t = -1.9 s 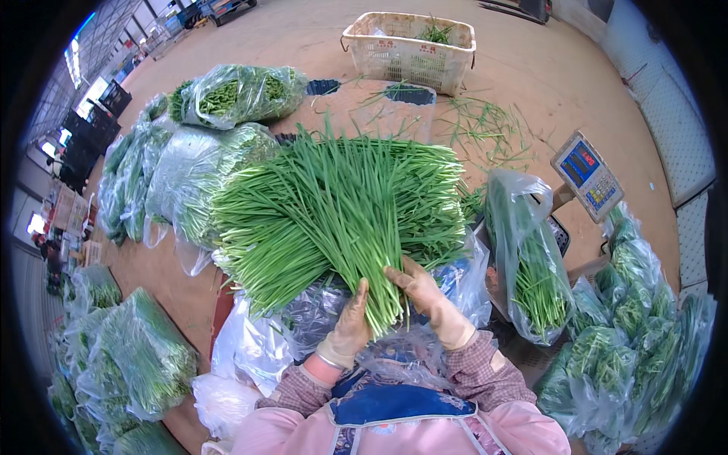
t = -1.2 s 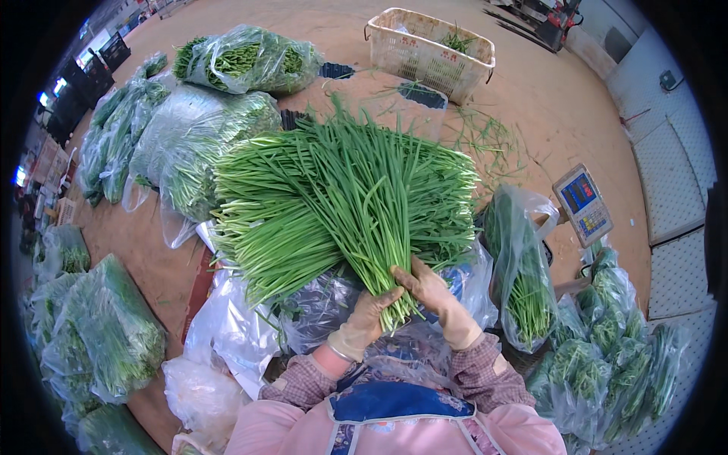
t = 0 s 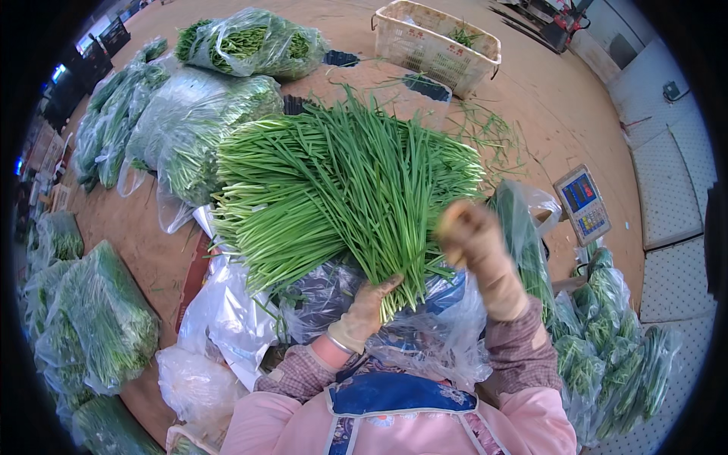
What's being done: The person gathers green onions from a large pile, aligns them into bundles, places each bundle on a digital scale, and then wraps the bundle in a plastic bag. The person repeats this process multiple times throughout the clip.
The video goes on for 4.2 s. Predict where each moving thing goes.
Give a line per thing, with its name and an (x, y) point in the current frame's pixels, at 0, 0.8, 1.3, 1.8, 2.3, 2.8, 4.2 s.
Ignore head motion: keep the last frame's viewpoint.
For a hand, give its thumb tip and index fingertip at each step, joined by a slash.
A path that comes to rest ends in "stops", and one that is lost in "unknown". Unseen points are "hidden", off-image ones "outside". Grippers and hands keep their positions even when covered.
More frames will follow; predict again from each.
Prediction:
bunch of green onions: (381, 205) (395, 199) (381, 202) (385, 205) (384, 204) (384, 204) (528, 257)
clear plastic bag of green onions: (526, 245) (526, 245) (526, 245) (526, 245) (526, 245) (526, 245) (547, 241)
left hand: (400, 275)/(409, 264) (402, 294)/(415, 275) (401, 269)/(403, 260) (406, 274)/(407, 262) (403, 288)/(398, 264) (407, 284)/(402, 260) (531, 153)/(527, 157)
right hand: (460, 210)/(453, 211) (374, 338)/(369, 324) (382, 248)/(378, 229) (501, 140)/(490, 134) (391, 255)/(399, 248) (395, 262)/(414, 238) (530, 283)/(540, 265)

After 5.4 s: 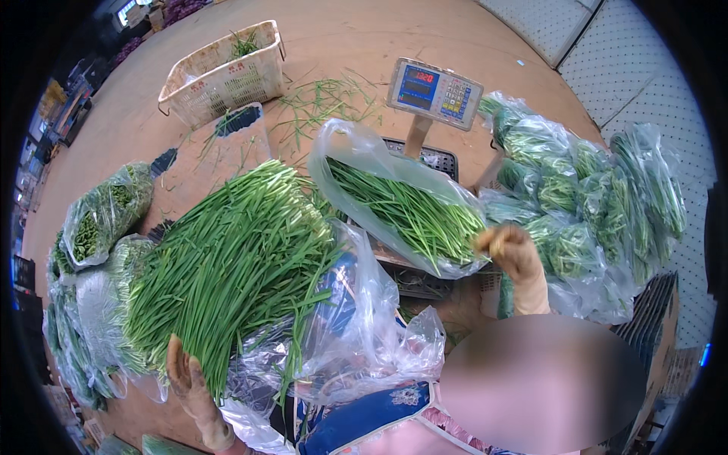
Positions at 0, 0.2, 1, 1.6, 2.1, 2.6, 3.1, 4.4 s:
bunch of green onions: hidden hidden (237, 314) (229, 313) (223, 289) (228, 313) (190, 295) (209, 322)
left hand: (192, 360)/(174, 342) (186, 373)/(168, 357) (216, 410)/(194, 403) (221, 378)/(173, 351) (230, 378)/(215, 362) (272, 411)/(246, 387) (221, 383)/(225, 359) (223, 381)/(220, 368)
right hand: (473, 256)/(465, 260) (458, 320)/(467, 317) (389, 176)/(389, 174) (428, 213)/(423, 202) (317, 360)/(296, 345) (244, 381)/(242, 384) (246, 373)/(248, 348) (236, 398)/(227, 383)

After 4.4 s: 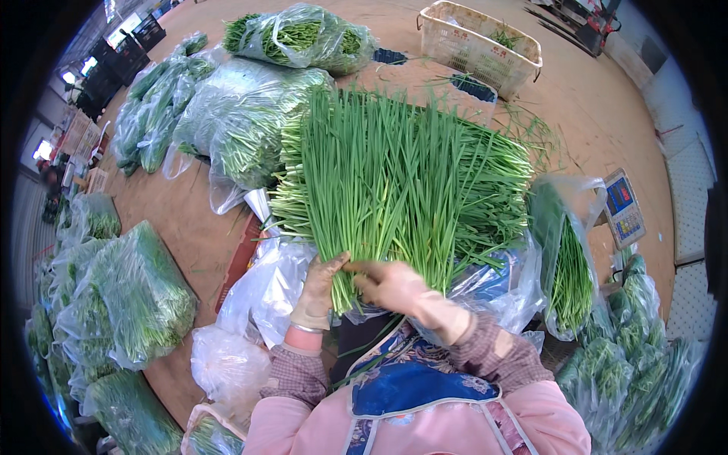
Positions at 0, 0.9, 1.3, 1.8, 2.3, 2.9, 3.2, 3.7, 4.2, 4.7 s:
bunch of green onions: (375, 199) (372, 203) (375, 198) (372, 200) (389, 196) (399, 198) (391, 202) (384, 207) (373, 204) (373, 199)
yellowed onion leaf: hidden hidden hidden (443, 244) (427, 293) (389, 294) (411, 260) (456, 220) hidden hidden
left hand: (346, 253)/(348, 240) (341, 254)/(349, 242) (336, 254)/(345, 240) (329, 260)/(334, 245) (376, 251)/(343, 222) (375, 259)/(351, 215) (415, 286)/(426, 260) (407, 282)/(405, 278) (299, 250)/(295, 240) (336, 250)/(337, 236)
right hand: (362, 276)/(358, 258) (418, 227)/(420, 228) (408, 246)/(417, 241) (459, 250)/(457, 254) (411, 278)/(405, 269) (421, 267)/(420, 258) (421, 262)/(418, 256) (480, 206)/(468, 192) (409, 221)/(402, 215) (345, 294)/(340, 272)

